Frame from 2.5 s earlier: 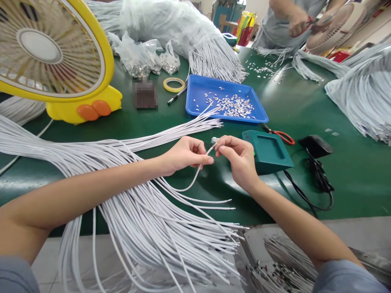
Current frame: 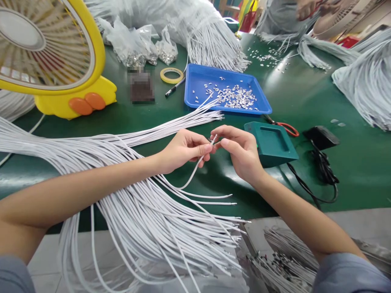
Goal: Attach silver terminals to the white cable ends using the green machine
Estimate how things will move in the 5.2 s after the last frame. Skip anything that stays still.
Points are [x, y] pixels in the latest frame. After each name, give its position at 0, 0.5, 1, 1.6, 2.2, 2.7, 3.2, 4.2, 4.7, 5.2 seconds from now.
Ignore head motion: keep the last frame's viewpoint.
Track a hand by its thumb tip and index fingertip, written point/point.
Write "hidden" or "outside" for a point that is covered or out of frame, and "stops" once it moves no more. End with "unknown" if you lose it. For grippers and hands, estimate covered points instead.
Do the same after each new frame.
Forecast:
left hand: [222, 148]/[212, 156] [224, 150]/[214, 158] [222, 148]/[213, 155] [223, 157]/[213, 156] [223, 156]/[212, 156] [222, 150]/[213, 156] [220, 147]/[214, 154] [223, 148]/[213, 154] [223, 154]/[213, 155] [222, 157]/[208, 155]
right hand: [218, 139]/[213, 134] [215, 141]/[215, 146] [214, 141]/[213, 140] [214, 142]/[214, 148] [216, 139]/[216, 145] [222, 137]/[213, 129] [223, 138]/[213, 135] [216, 141]/[216, 147] [211, 142]/[212, 148] [210, 146]/[212, 149]

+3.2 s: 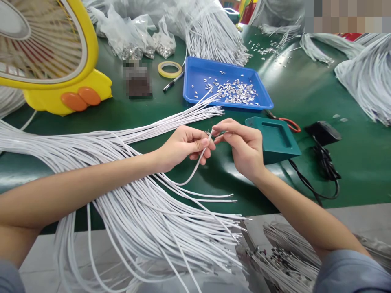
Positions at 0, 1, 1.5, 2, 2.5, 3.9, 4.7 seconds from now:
white cable: [192, 175] [193, 176] [194, 176] [194, 174] [180, 165] [185, 163] [195, 166]
left hand: [220, 143]/[214, 150] [224, 144]/[213, 150] [224, 150]/[213, 151] [222, 153]/[208, 151] [204, 140]/[206, 146] [205, 137]/[204, 140] [214, 134]/[211, 125]
right hand: [223, 133]/[213, 130] [216, 136]/[216, 143] [211, 138]/[212, 144] [210, 141]/[212, 145] [209, 142]/[216, 151] [209, 138]/[216, 146] [228, 135]/[231, 135]

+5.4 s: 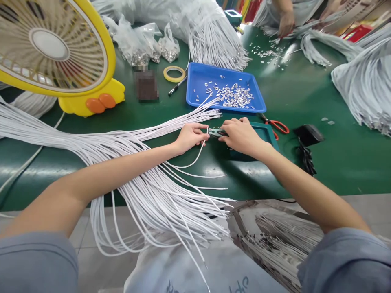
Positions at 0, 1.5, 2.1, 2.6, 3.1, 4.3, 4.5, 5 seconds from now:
left hand: [211, 137]/[210, 128] [243, 233]/[233, 227] [177, 119]/[179, 121] [196, 119]/[189, 128] [246, 169]/[232, 176] [220, 143]/[216, 149] [220, 142]/[218, 148] [219, 144]/[214, 150]
right hand: [221, 135]/[223, 137] [195, 156]/[189, 159] [191, 187]/[181, 186] [193, 185]/[181, 185] [198, 154]/[196, 159] [215, 139]/[214, 139] [221, 133]/[223, 136] [216, 142]/[215, 139]

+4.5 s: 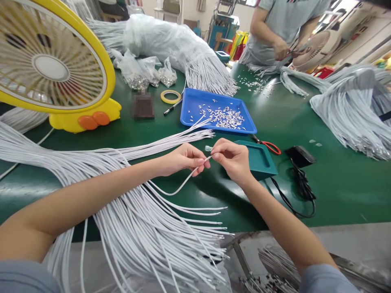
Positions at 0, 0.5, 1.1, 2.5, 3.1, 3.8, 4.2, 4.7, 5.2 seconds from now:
left hand: [210, 163]/[209, 169] [208, 165]/[204, 171] [207, 163]/[208, 167] [211, 164]/[205, 161] [213, 163]/[205, 162] [212, 162]/[205, 160] [212, 160]/[206, 159] [210, 156]/[207, 162] [213, 162]/[208, 166]
right hand: [210, 154]/[213, 156] [206, 162]/[205, 159] [220, 145]/[220, 148] [209, 153]/[212, 144] [208, 152]/[214, 142] [207, 152]/[210, 143] [205, 154]/[211, 148] [211, 150]/[212, 139] [208, 154]/[211, 141]

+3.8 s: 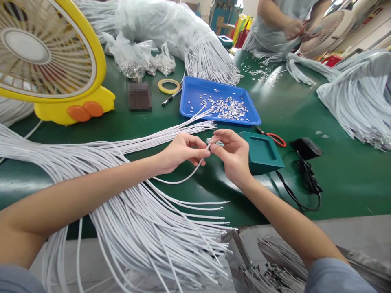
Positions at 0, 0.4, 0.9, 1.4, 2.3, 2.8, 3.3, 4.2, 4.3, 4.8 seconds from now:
white cable: [189, 176] [188, 177] [185, 179] [189, 178] [189, 179] [189, 177] [209, 150] [192, 177] [178, 172] [187, 173]
left hand: [215, 155]/[208, 153] [215, 153]/[209, 151] [213, 148]/[210, 154] [216, 155]/[211, 160] [215, 152]/[211, 156] [215, 153]/[208, 152] [201, 147]/[203, 152] [211, 152]/[208, 154] [203, 146]/[204, 149] [201, 146]/[206, 136]
right hand: [210, 144]/[213, 134] [208, 146]/[214, 139] [214, 142]/[215, 129] [211, 146]/[214, 131] [218, 144]/[216, 132] [208, 145]/[214, 132] [208, 150]/[207, 142] [212, 143]/[211, 148] [205, 146]/[208, 151] [224, 143]/[221, 138]

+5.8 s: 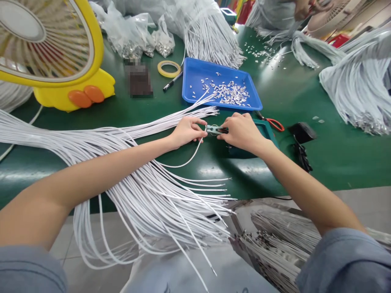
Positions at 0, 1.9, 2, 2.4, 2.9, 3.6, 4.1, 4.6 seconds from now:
white cable: hidden hidden hidden hidden hidden [247, 214] [205, 156] [197, 156]
right hand: [219, 135]/[222, 133] [196, 147]/[191, 149] [195, 150]/[191, 153] [195, 169]/[189, 170] [195, 181]/[185, 185] [197, 196]/[195, 196] [194, 183]/[183, 191] [212, 134]/[213, 116]

